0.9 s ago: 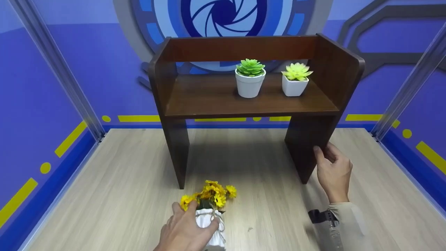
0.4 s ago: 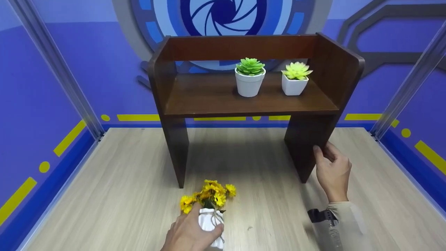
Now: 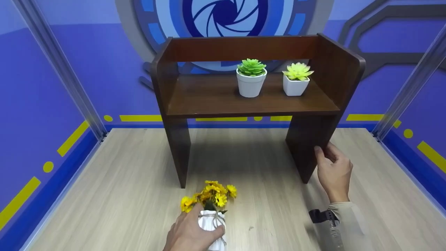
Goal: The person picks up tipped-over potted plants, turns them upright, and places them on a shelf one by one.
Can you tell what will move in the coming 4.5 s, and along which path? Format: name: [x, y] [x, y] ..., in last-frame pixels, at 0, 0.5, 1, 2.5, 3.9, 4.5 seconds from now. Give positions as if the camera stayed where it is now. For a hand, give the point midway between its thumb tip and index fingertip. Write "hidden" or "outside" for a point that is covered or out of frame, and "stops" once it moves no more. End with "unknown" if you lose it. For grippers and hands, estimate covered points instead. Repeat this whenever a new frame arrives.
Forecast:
yellow flowers in white pot: [211, 213] [212, 212] [211, 212] [206, 189] [199, 140] [203, 113]
left hand: [215, 219] [218, 224] [219, 227] [217, 204] [212, 160] [213, 138]

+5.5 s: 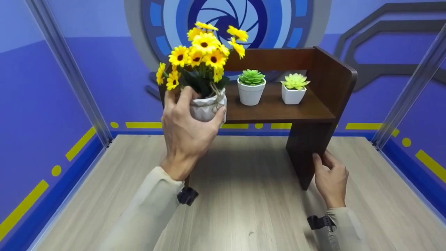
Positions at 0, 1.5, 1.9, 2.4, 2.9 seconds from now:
yellow flowers in white pot: [204, 85] [205, 69] stops
left hand: [215, 106] [215, 86] [215, 86] [210, 84] [211, 103]

